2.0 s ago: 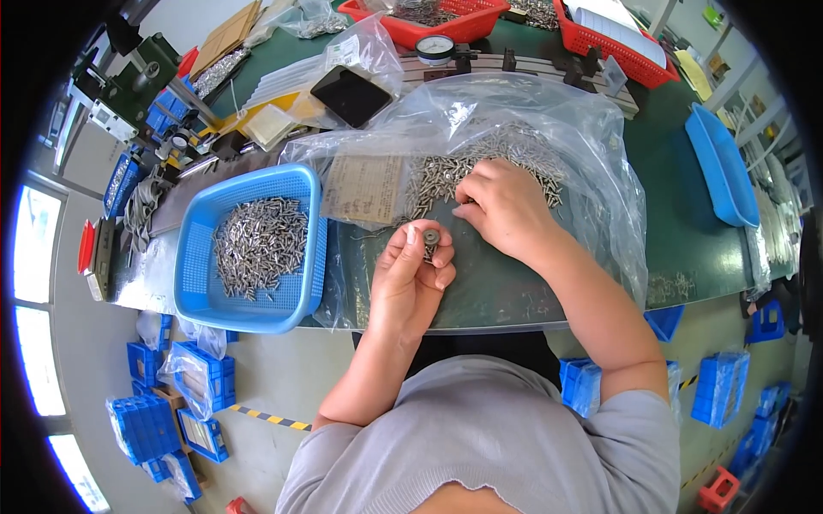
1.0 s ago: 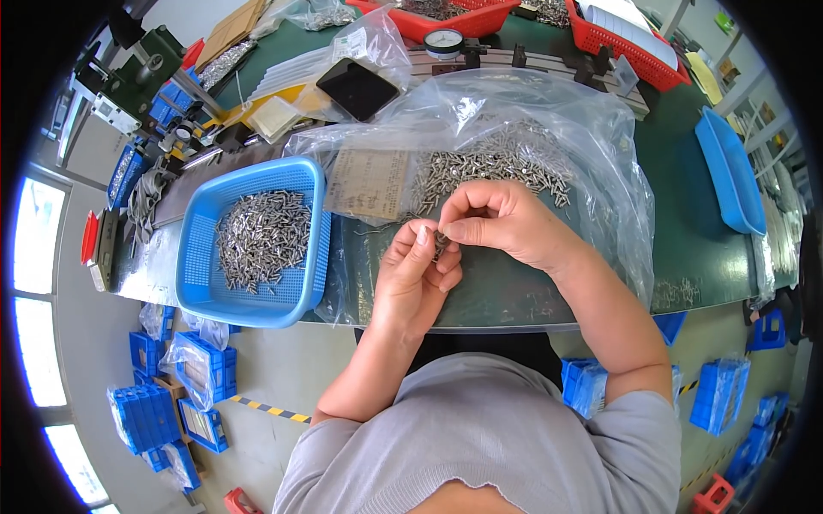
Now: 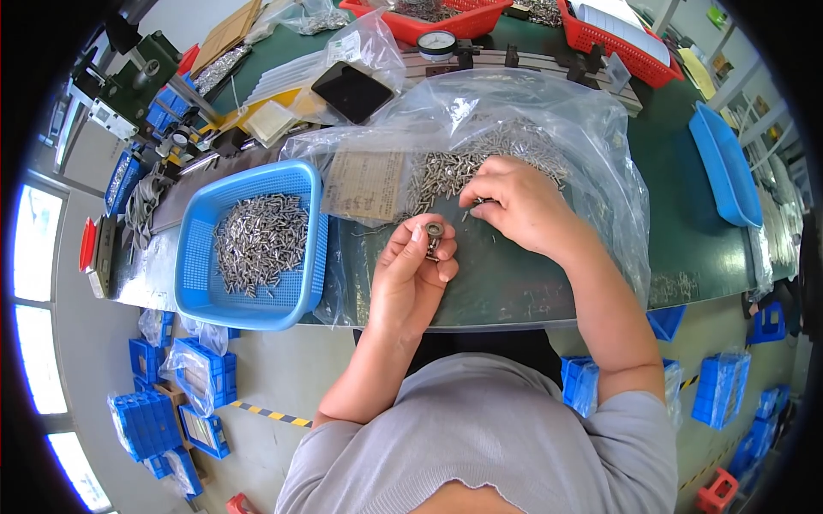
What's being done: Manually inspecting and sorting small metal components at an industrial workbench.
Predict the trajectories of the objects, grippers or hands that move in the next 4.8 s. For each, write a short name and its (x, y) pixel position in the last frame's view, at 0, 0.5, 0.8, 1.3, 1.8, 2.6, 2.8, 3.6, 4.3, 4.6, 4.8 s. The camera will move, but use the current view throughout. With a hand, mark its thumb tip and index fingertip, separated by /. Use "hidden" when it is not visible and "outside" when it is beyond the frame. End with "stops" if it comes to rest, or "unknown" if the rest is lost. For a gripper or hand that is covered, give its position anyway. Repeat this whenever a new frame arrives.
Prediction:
small metal pin: (468, 211) (449, 228) (446, 232) hidden hidden hidden hidden hidden hidden hidden hidden
right hand: (481, 208)/(476, 199) (459, 220)/(463, 219) (455, 233)/(458, 230) (453, 238)/(456, 228) (458, 224)/(460, 215) (473, 207)/(473, 200) (460, 224)/(464, 225) (462, 237)/(464, 224) (467, 219)/(464, 209) stops

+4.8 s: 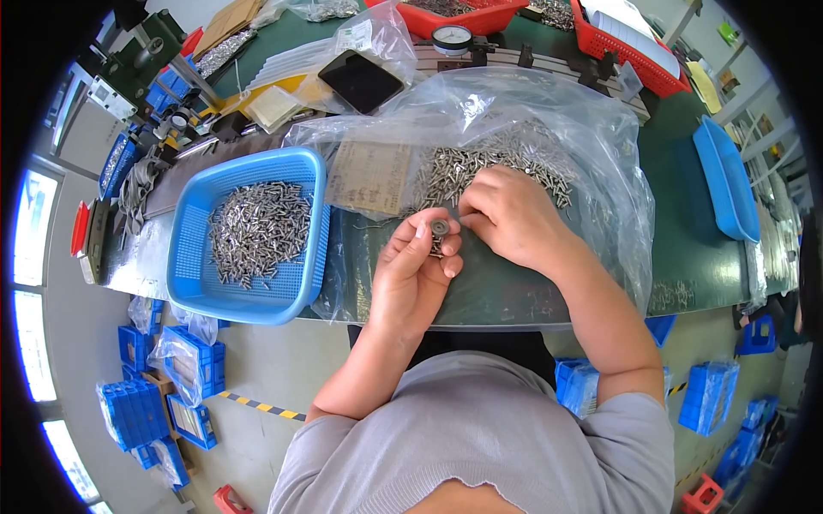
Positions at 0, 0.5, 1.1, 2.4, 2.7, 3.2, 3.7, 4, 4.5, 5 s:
left hand: (421, 225)/(441, 209) (429, 227)/(442, 222) (421, 222)/(447, 220) (423, 224)/(441, 223) (421, 224)/(441, 220) (425, 226)/(447, 232) (414, 220)/(439, 215) (414, 222)/(435, 216) (424, 225)/(440, 223) (425, 227)/(443, 230)
right hand: (472, 218)/(473, 208) (456, 229)/(462, 226) (454, 229)/(455, 217) (454, 214)/(455, 212) (449, 222)/(452, 218) (455, 244)/(453, 229) (469, 194)/(461, 179) (468, 214)/(467, 202) (453, 224)/(458, 222) (445, 234)/(455, 229)

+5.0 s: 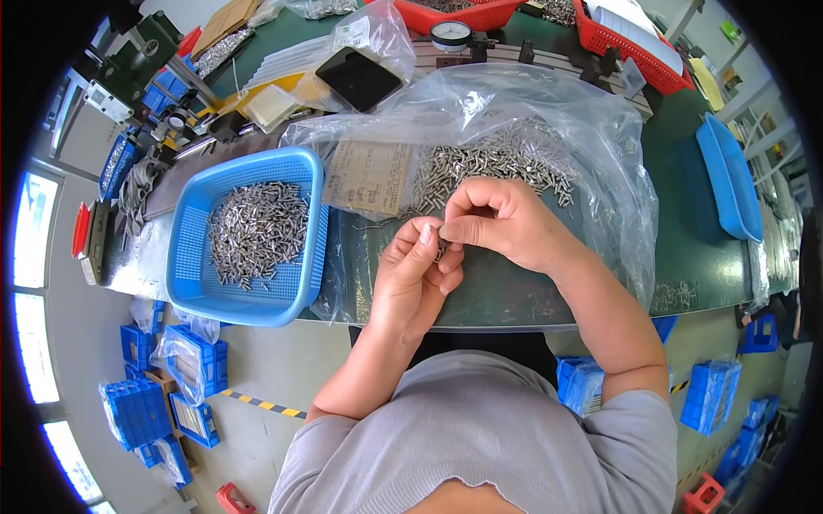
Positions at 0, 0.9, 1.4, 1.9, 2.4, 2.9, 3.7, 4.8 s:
small metal pin: hidden hidden (452, 208) (448, 227) hidden hidden hidden hidden
small metal pin: hidden hidden hidden hidden hidden hidden (452, 210) (441, 226)
left hand: (424, 227)/(442, 230) (411, 219)/(436, 214) (415, 222)/(435, 218) (423, 222)/(437, 220) (424, 224)/(442, 228) (414, 221)/(441, 218) (416, 222)/(437, 216) (423, 223)/(449, 228)
right hand: (444, 234)/(455, 230) (473, 201)/(474, 193) (470, 209)/(473, 201) (469, 222)/(476, 216) (455, 237)/(461, 222) (461, 223)/(459, 210) (456, 207)/(458, 204) (453, 231)/(459, 217)

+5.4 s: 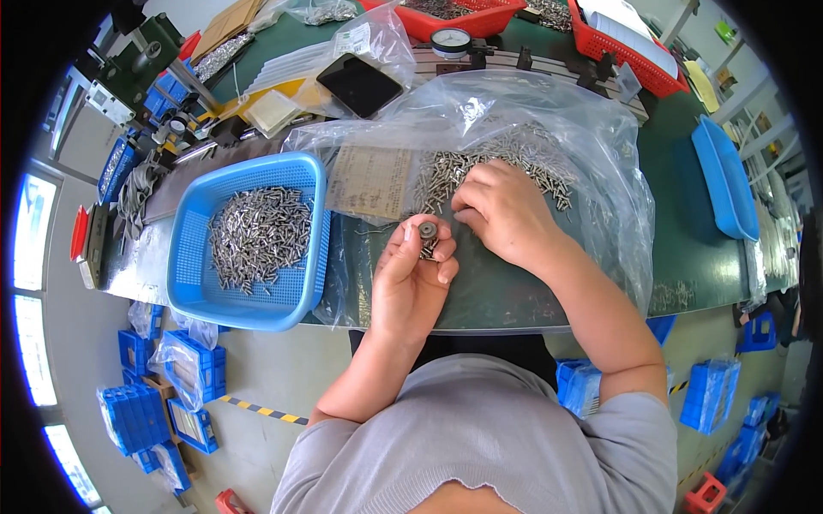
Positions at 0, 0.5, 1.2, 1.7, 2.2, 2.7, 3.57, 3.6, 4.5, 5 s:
left hand: (406, 226)/(431, 220) (422, 232)/(438, 227) (422, 225)/(449, 228) (418, 225)/(441, 224) (420, 225)/(441, 225) (418, 228)/(440, 224) (417, 225)/(443, 223) (419, 225)/(445, 222) (421, 230)/(439, 218) (422, 231)/(439, 217)
right hand: (467, 215)/(467, 206) (456, 224)/(458, 226) (456, 241)/(455, 227) (462, 204)/(469, 195) (463, 212)/(469, 204) (451, 231)/(450, 229) (450, 230)/(454, 223) (449, 228)/(453, 220) (474, 212)/(470, 200) (469, 208)/(472, 201)

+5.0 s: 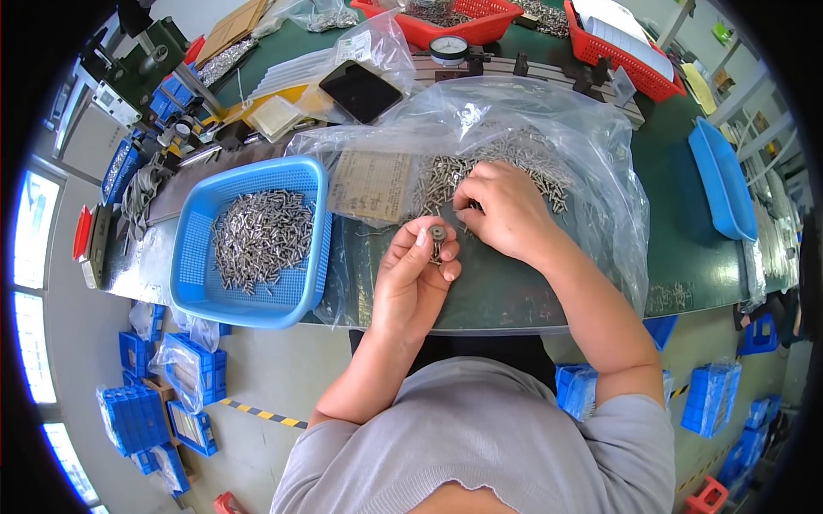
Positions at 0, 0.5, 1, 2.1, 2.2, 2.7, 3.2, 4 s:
left hand: (420, 233)/(436, 220) (419, 230)/(436, 226) (422, 229)/(444, 229) (414, 229)/(435, 224) (415, 229)/(435, 225) (422, 230)/(437, 229) (421, 227)/(444, 236) (417, 228)/(436, 224)
right hand: (466, 211)/(469, 205) (445, 226)/(449, 227) (447, 245)/(450, 228) (472, 227)/(472, 218) (472, 228)/(472, 219) (449, 229)/(455, 227) (445, 244)/(450, 228) (474, 218)/(476, 210)

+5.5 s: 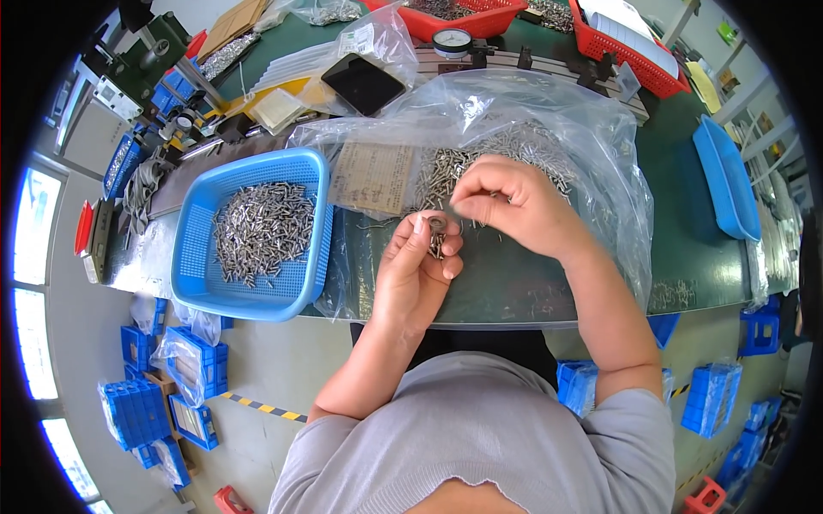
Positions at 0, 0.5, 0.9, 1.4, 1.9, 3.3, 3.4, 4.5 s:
right hand: (465, 216)/(467, 207) (478, 223)/(474, 213) (486, 220)/(482, 210) (470, 222)/(474, 214) (464, 223)/(464, 212) (457, 217)/(461, 211) (471, 197)/(470, 192) (452, 231)/(455, 221)

